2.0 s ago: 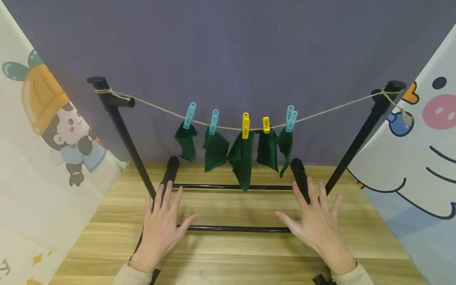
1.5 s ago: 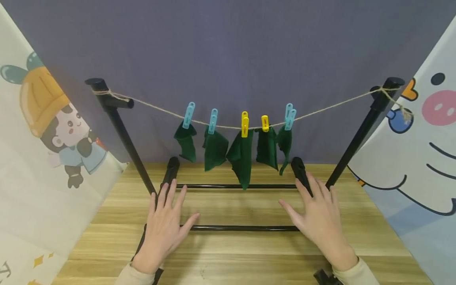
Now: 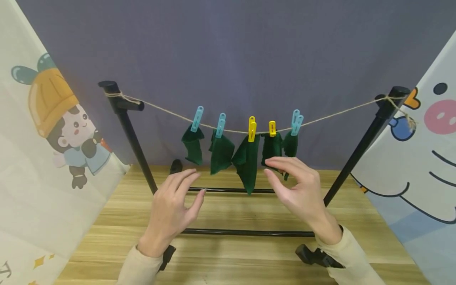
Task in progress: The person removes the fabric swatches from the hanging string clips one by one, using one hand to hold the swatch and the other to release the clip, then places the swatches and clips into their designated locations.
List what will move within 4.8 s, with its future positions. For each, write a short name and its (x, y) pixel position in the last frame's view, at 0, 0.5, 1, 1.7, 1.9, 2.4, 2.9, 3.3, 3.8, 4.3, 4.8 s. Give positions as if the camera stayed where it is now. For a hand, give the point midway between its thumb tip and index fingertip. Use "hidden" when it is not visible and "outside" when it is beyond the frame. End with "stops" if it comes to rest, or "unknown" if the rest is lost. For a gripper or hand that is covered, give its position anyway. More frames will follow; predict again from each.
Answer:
left hand: (203, 183) (202, 176) (208, 173) (204, 167) (200, 165) (182, 148) (181, 141) (184, 138) (185, 134) (185, 131) (188, 131)
right hand: (268, 169) (262, 164) (259, 159) (250, 153) (247, 151) (249, 138) (242, 125) (230, 120) (215, 117) (206, 106) (200, 104)

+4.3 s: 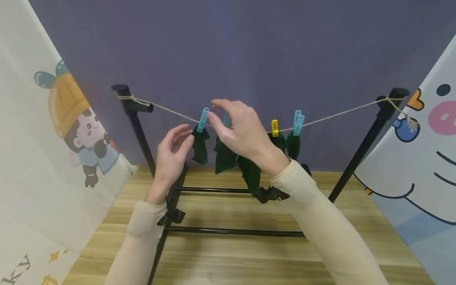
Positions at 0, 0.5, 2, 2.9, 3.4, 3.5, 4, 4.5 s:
right hand: (211, 108) (206, 106) (204, 115) (205, 114) (207, 111) (208, 111) (209, 109) (212, 108)

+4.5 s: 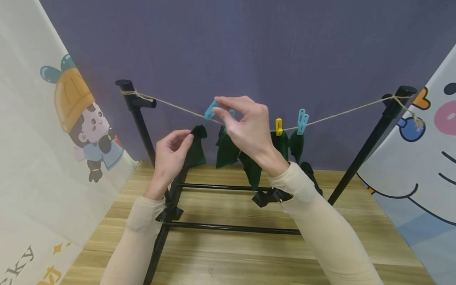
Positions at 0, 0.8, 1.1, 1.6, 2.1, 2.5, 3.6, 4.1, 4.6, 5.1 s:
small dark green fabric swatch: (197, 146) (196, 151) (196, 153) (195, 156) (194, 160) (193, 162) (191, 169) (192, 173) (193, 175) (192, 178)
light blue clothespin: (211, 110) (219, 105) (220, 108) (224, 116) (228, 126) (231, 132) (241, 145) (245, 150) (248, 155) (250, 159)
left hand: (193, 135) (193, 140) (193, 140) (192, 145) (191, 149) (190, 150) (189, 157) (190, 162) (191, 163) (190, 167)
right hand: (215, 104) (223, 105) (224, 109) (229, 116) (235, 125) (237, 132) (248, 145) (252, 151) (255, 156) (258, 161)

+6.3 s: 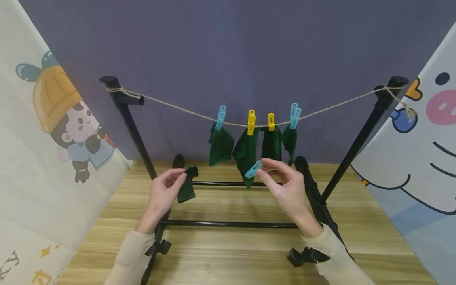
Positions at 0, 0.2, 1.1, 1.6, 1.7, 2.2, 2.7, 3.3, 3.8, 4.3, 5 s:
small dark green fabric swatch: (187, 185) (187, 188) (187, 199) (187, 207) (186, 209) (187, 214) (180, 221) (175, 228) (176, 235) (177, 237) (179, 241)
light blue clothespin: (254, 169) (255, 172) (266, 182) (274, 186) (275, 188) (280, 193) (285, 200) (291, 209) (296, 216) (295, 224) (291, 233)
left hand: (186, 174) (187, 176) (186, 185) (187, 195) (186, 197) (184, 202) (182, 209) (179, 215) (183, 227) (183, 228) (186, 236)
right hand: (262, 170) (264, 171) (275, 180) (284, 185) (286, 186) (290, 191) (295, 197) (301, 205) (305, 212) (300, 219) (297, 234)

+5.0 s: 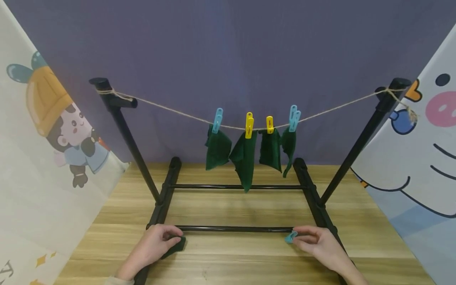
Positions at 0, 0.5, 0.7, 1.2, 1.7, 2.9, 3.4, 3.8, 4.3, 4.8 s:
left hand: (182, 241) (184, 246) (185, 244) (188, 236) (191, 226) (192, 218) (193, 215) (194, 212) (194, 208) (196, 201)
right hand: (297, 238) (300, 249) (299, 245) (297, 227) (295, 210) (285, 194) (282, 191) (279, 188) (276, 182) (272, 177)

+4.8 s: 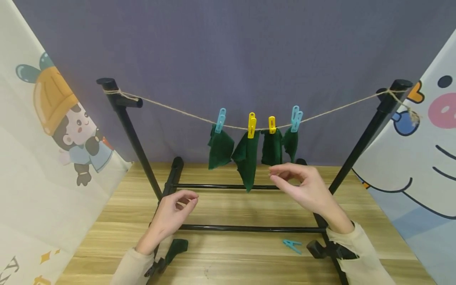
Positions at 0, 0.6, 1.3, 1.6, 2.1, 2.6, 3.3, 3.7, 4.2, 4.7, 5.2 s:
left hand: (198, 200) (201, 191) (206, 186) (209, 182) (212, 174) (210, 164) (212, 149) (213, 138) (216, 131) stops
right hand: (274, 177) (271, 173) (263, 169) (260, 166) (257, 160) (255, 155) (246, 139) (240, 130) (232, 119) (225, 112) (222, 113)

